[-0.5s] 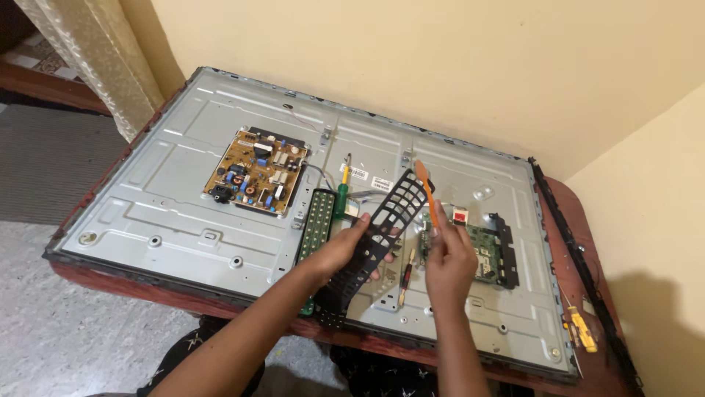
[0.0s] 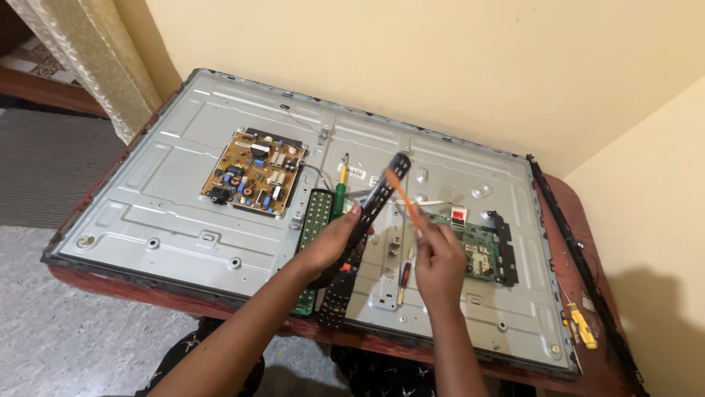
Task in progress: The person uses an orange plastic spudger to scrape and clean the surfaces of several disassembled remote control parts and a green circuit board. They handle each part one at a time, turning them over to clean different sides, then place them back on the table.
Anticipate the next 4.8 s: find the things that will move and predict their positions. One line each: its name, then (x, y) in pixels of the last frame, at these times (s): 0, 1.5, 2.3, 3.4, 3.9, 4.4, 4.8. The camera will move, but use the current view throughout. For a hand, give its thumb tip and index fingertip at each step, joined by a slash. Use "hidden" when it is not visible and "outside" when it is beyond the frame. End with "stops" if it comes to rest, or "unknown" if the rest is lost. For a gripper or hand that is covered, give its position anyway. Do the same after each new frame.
black remote control faceplate: (360, 223) (357, 224) (330, 210) (331, 213) (348, 227) (295, 189) (260, 186)
orange plastic cleaning tool: (410, 207) (414, 209) (374, 234) (371, 241) (410, 208) (355, 255) (348, 253)
left hand: (356, 207)/(371, 236) (338, 196)/(371, 213) (313, 183)/(338, 206) (318, 187)/(338, 213) (338, 199)/(354, 224) (279, 173)/(297, 183) (240, 181)/(260, 176)
right hand: (419, 233)/(417, 205) (417, 233)/(419, 210) (388, 252)/(380, 229) (385, 256)/(376, 239) (415, 234)/(414, 210) (375, 272)/(360, 246) (369, 266)/(354, 243)

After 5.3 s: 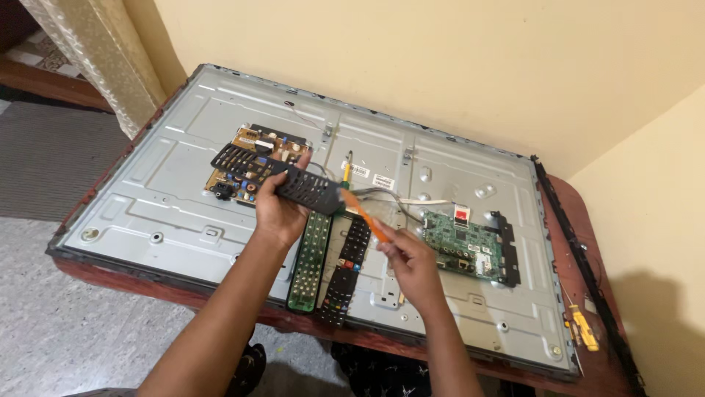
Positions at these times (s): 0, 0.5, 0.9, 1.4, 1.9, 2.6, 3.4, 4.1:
black remote control faceplate: (279, 179) (270, 170) (319, 182) (352, 199) (359, 227) (315, 235) (312, 249) (311, 249)
orange plastic cleaning tool: (368, 219) (342, 246) (348, 243) (373, 232) (441, 202) (346, 254) (345, 249) (359, 225)
black rubber remote keypad: (347, 270) (347, 270) (347, 270) (347, 270) (347, 270) (347, 270) (343, 270) (350, 225)
left hand: (276, 175)/(280, 154) (250, 166)/(285, 174) (312, 174)/(325, 176) (343, 197)/(356, 191) (358, 222)/(367, 223) (314, 234)/(307, 196) (335, 228)/(329, 210) (347, 208)/(355, 182)
right hand: (379, 244)/(376, 216) (362, 263)/(347, 239) (371, 257)/(357, 238) (393, 247)/(382, 228) (428, 230)/(444, 206) (344, 282)/(357, 275) (338, 271)/(358, 243) (359, 256)/(368, 225)

